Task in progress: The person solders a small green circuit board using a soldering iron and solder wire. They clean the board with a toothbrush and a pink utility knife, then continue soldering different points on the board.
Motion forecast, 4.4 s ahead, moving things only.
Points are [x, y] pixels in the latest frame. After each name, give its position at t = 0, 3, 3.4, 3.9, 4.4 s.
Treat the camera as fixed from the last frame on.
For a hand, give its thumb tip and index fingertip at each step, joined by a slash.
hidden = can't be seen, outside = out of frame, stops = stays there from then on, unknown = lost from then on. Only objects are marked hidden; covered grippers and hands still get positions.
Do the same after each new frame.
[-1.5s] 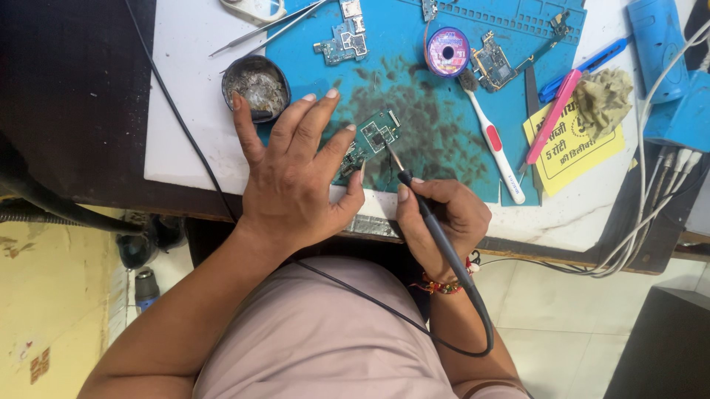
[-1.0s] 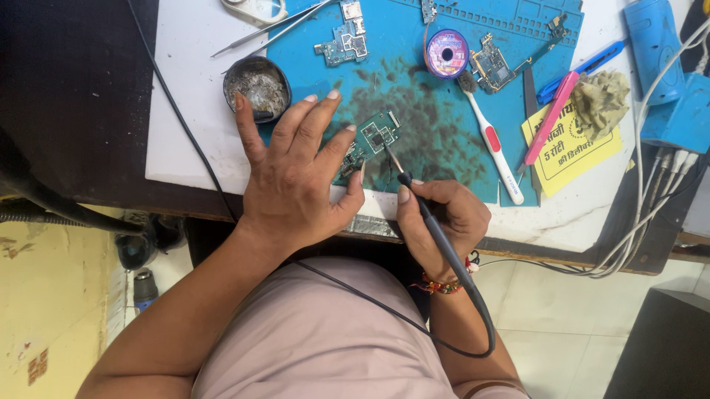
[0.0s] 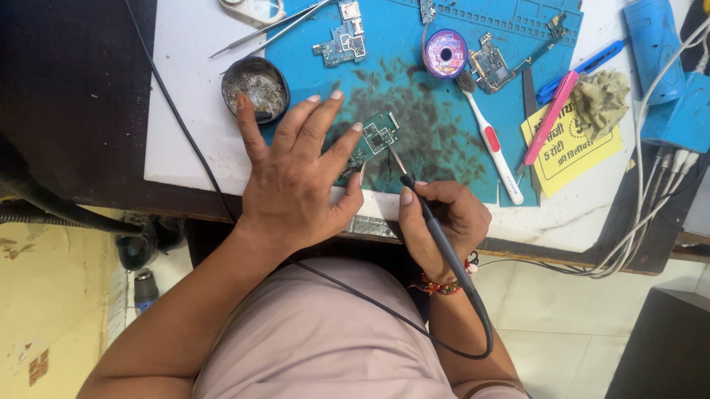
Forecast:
small green circuit board: [366, 143] [342, 163] [371, 144] [382, 136] [377, 138]
white and red toothbrush: [491, 139] [491, 139] [487, 136] [472, 148] [454, 151]
left hand: [360, 178]/[354, 134] [331, 238]/[331, 212] [361, 165]/[358, 118] [361, 163]/[362, 125] [360, 166]/[361, 127]
right hand: [410, 188]/[423, 186] [269, 9]/outside [479, 130]/[494, 125] [444, 152]/[440, 138] [433, 156]/[419, 142]

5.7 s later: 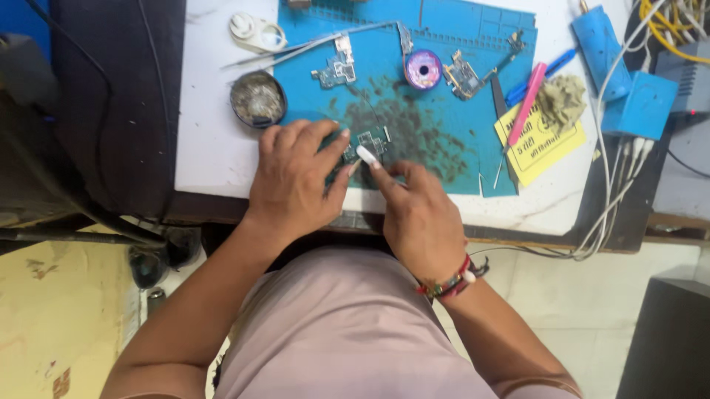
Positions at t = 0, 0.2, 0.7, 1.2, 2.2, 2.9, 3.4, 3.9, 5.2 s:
white and red toothbrush: [392, 181] [384, 159] [390, 167] [411, 182] [396, 159] [395, 156] [397, 152] [413, 172] [392, 173]
right hand: [396, 198]/[374, 166] [393, 192]/[372, 154] [396, 200]/[376, 154] [404, 192]/[385, 153] [405, 194]/[389, 153] [403, 190]/[387, 146] [405, 187]/[390, 145] [407, 183]/[392, 140] [389, 193]/[374, 153]

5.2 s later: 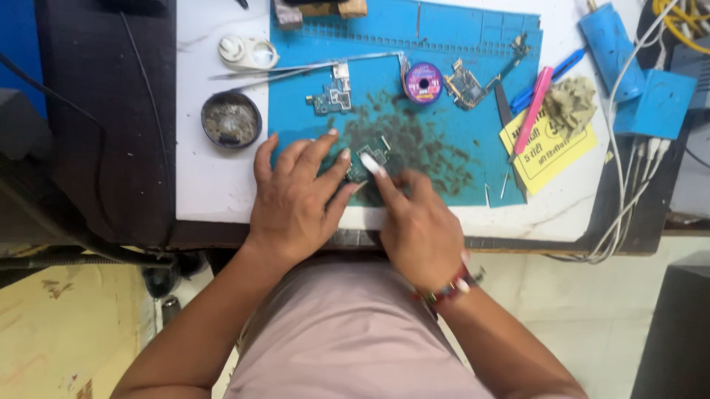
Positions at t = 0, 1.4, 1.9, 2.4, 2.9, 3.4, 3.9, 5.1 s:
white and red toothbrush: [394, 190] [373, 175] [383, 187] [386, 190] [371, 171] [383, 191] [385, 196] [436, 183]
left hand: [353, 187]/[344, 154] [347, 194]/[336, 163] [344, 191]/[336, 158] [345, 191]/[335, 160] [346, 194]/[337, 162] [344, 190]/[335, 159] [343, 190]/[335, 159] [352, 213]/[379, 164]
right hand: [393, 205]/[375, 164] [385, 209]/[366, 168] [383, 207]/[363, 164] [388, 213]/[366, 170] [387, 207]/[366, 168] [383, 207]/[363, 166] [383, 211]/[364, 168] [434, 181]/[428, 149]

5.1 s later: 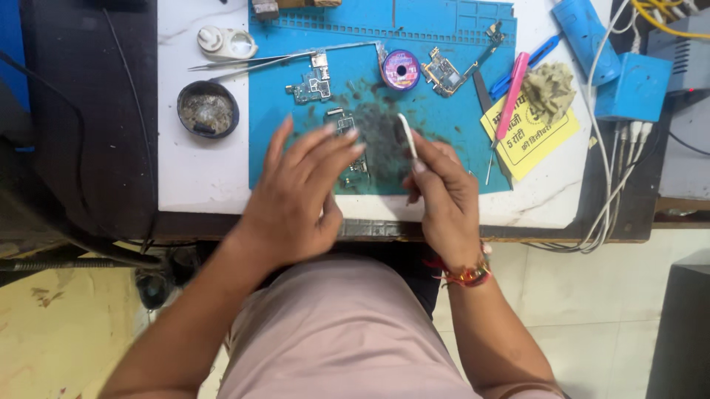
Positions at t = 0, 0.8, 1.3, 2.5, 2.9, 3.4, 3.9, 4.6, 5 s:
small green circuit board: [347, 146] [347, 161] [340, 159] [342, 167] [342, 164] [339, 161] [333, 159] [332, 146] [330, 153]
white and red toothbrush: [419, 170] [388, 176] [383, 182] [375, 169] [396, 189] [378, 156] [376, 165] [381, 181] [375, 182]
left hand: [336, 200]/[360, 149] [349, 179]/[339, 152] [344, 179]/[338, 153] [343, 183]/[326, 129] [341, 184]/[330, 135] [321, 175]/[329, 128] [354, 202]/[330, 160] [346, 190]/[336, 149] [346, 189]/[336, 146]
right hand: [418, 168]/[411, 137] [386, 187]/[376, 165] [385, 191]/[369, 173] [384, 191]/[369, 170] [384, 185]/[369, 168] [378, 160]/[375, 139] [377, 172]/[370, 154] [383, 190]/[366, 164] [372, 184]/[353, 149]

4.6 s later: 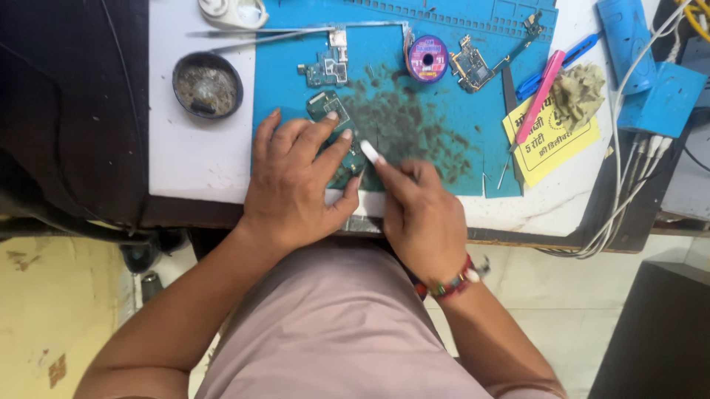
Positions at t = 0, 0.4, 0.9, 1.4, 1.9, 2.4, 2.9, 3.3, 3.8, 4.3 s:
white and red toothbrush: [393, 177] [386, 178] [391, 180] [563, 122] [573, 116] stops
pink utility knife: [539, 98] [539, 98] [539, 98] [539, 98] [520, 112] [423, 183] [400, 173] [392, 169] [390, 169] [430, 141]
left hand: [353, 183]/[346, 138] [354, 182]/[346, 136] [352, 183]/[343, 137] [347, 180]/[340, 132] [357, 180]/[345, 138] [346, 178]/[345, 149] [351, 178]/[348, 164] [352, 178]/[349, 163] [351, 178]/[349, 162] [360, 174]/[333, 133]
right hand: [392, 185]/[376, 157] [382, 180]/[366, 141] [392, 195]/[375, 162] [540, 118]/[551, 106] [473, 135]/[478, 125] [427, 212]/[422, 151] [402, 182]/[380, 151] [397, 182]/[373, 149] [394, 185]/[371, 147] [435, 154]/[434, 120]

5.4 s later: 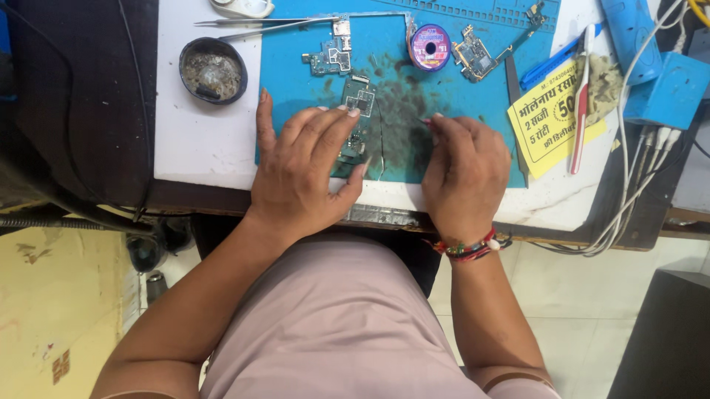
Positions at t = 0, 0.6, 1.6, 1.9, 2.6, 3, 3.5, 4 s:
black soldering iron: hidden hidden hidden hidden [418, 208] [407, 217] stops
pink utility knife: [442, 129] [473, 127] stops
purple spool of solder wick: [430, 48] [428, 49] [129, 219] [72, 289] [335, 169] [334, 169] [335, 173] [345, 188]
left hand: [361, 168]/[353, 115] [359, 161]/[350, 109] [154, 238]/[133, 197] [133, 289]/[114, 240] [349, 180]/[338, 157] [347, 181]/[337, 158] [348, 185]/[337, 159] [351, 194]/[348, 175]
right hand: [442, 140]/[438, 120] [409, 70]/[441, 22] unknown

